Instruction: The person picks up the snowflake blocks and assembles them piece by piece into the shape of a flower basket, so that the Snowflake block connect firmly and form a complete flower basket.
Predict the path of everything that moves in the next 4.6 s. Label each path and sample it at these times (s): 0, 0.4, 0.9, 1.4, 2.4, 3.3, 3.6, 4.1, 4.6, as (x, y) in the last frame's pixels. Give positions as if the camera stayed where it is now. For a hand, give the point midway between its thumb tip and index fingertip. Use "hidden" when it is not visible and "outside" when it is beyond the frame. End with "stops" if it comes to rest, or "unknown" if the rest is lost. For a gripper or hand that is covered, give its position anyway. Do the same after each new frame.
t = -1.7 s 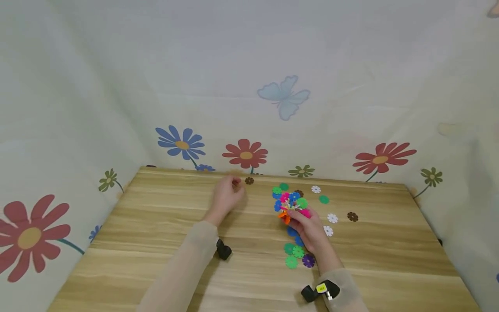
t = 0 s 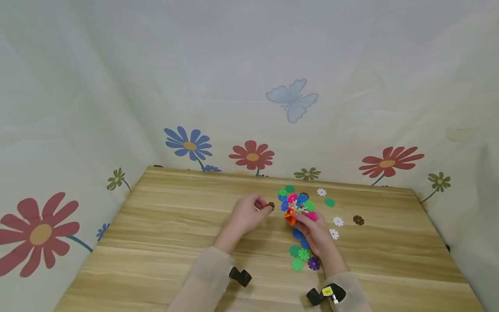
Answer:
multicolored snowflake block assembly: (299, 209) (300, 207) (302, 206) (302, 206) (308, 206) (310, 208) (310, 208) (305, 207) (302, 208)
brown snowflake block: (271, 206) (281, 213) (284, 216) (285, 215) (295, 210) (297, 203) (297, 202) (293, 200) (289, 201)
blue snowflake block: (298, 233) (298, 233) (298, 233) (298, 233) (298, 233) (297, 237) (292, 240) (285, 213) (285, 214)
left hand: (264, 207) (274, 213) (277, 216) (278, 212) (284, 214) (293, 236) (286, 236) (279, 210) (278, 212)
right hand: (289, 209) (292, 207) (293, 204) (292, 204) (299, 202) (308, 203) (303, 202) (297, 202) (293, 203)

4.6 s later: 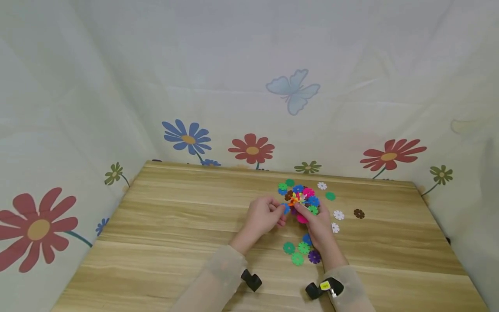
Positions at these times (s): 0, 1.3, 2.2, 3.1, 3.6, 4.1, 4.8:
dark green snowflake block: (288, 248) (288, 248) (288, 248) (288, 248) (288, 248) (290, 246) (283, 215)
left hand: (279, 207) (279, 207) (281, 208) (279, 204) (285, 223) (283, 243) (277, 212)

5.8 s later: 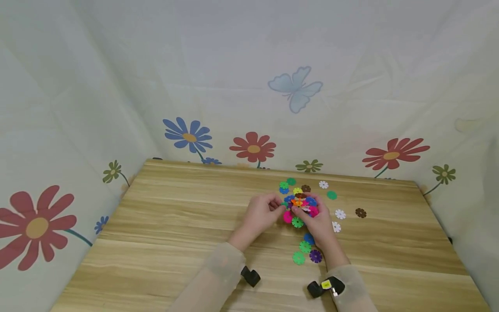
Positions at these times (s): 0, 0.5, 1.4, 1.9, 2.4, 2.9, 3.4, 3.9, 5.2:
multicolored snowflake block assembly: (301, 209) (301, 209) (298, 207) (294, 208) (285, 210) (282, 211) (285, 200) (287, 195) (327, 200)
left hand: (279, 206) (280, 208) (277, 200) (274, 203) (267, 205) (264, 203) (266, 196) (270, 192) (299, 238)
right hand: (292, 199) (291, 199) (292, 201) (289, 204) (288, 205) (289, 206) (292, 202) (295, 204) (321, 194)

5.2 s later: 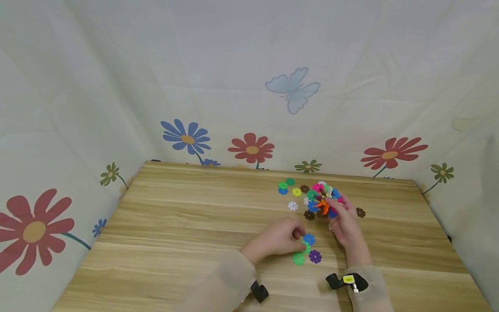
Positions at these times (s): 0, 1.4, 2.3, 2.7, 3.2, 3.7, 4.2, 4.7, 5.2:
multicolored snowflake block assembly: (326, 200) (306, 202) (318, 202) (316, 203) (308, 201) (303, 201) (304, 201) (304, 201) (321, 200)
light green snowflake block: (305, 248) (291, 201) (305, 198) hidden hidden hidden hidden hidden hidden
light green snowflake block: (299, 258) (299, 258) (299, 258) (298, 252) (285, 213) (285, 201) (288, 199) (291, 199) hidden
left hand: (298, 238) (282, 204) (295, 233) (293, 249) (280, 213) (279, 200) (281, 201) (283, 205) (300, 227)
right hand: (320, 194) (296, 200) (311, 196) (312, 196) (304, 197) (297, 198) (295, 198) (294, 199) (313, 194)

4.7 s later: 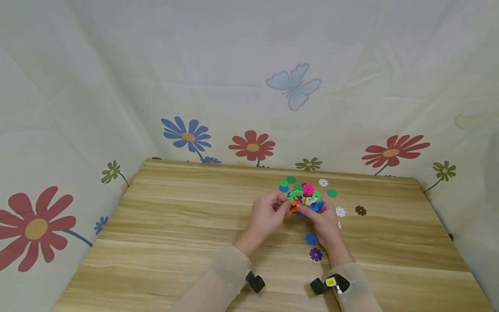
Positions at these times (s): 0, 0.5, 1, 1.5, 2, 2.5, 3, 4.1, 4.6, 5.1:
multicolored snowflake block assembly: (305, 199) (322, 198) (319, 199) (313, 199) (305, 199) (305, 199) (305, 200) (317, 196) stops
blue snowflake block: (311, 238) (311, 238) (306, 240) (290, 212) (288, 202) (290, 205) (293, 207) hidden hidden hidden
purple snowflake block: (316, 254) (316, 254) (316, 254) (316, 254) (316, 254) (316, 254) (316, 254) (316, 254) (316, 256) (295, 220)
left hand: (284, 203) (301, 225) (300, 238) (285, 210) (282, 201) (284, 206) (285, 207) (308, 248) (310, 253) (290, 219)
right hand: (295, 197) (314, 192) (313, 193) (309, 193) (299, 195) (297, 196) (297, 195) (311, 190) stops

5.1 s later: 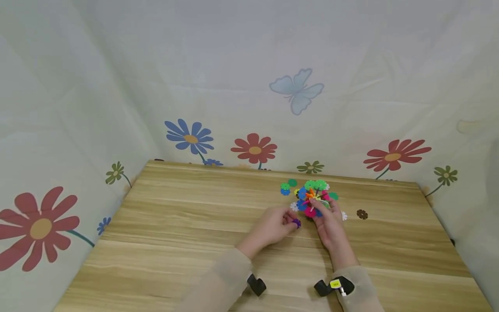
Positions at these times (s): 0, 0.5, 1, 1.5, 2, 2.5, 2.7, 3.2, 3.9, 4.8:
multicolored snowflake block assembly: (315, 198) (306, 198) (305, 199) (304, 200) (305, 200) (319, 198) (320, 198) (319, 196) (317, 197) (308, 200)
purple snowflake block: (296, 223) (292, 203) (292, 203) (292, 205) (294, 206) (306, 200) (308, 198) (305, 196) (302, 193) (296, 194)
light green snowflake block: (285, 186) (285, 186) (285, 186) (285, 186) (285, 186) (285, 186) (285, 186) (285, 185) (281, 202) (291, 204)
blue snowflake block: (285, 192) (285, 192) (285, 192) (285, 192) (285, 192) (285, 192) (285, 192) (286, 190) (282, 208) hidden
left hand: (291, 221) (282, 204) (284, 205) (284, 207) (286, 209) (275, 202) (271, 196) (281, 182) (276, 201) (285, 204)
right hand: (310, 195) (301, 194) (300, 194) (298, 196) (298, 196) (312, 192) (314, 192) (314, 192) (310, 192) (298, 195)

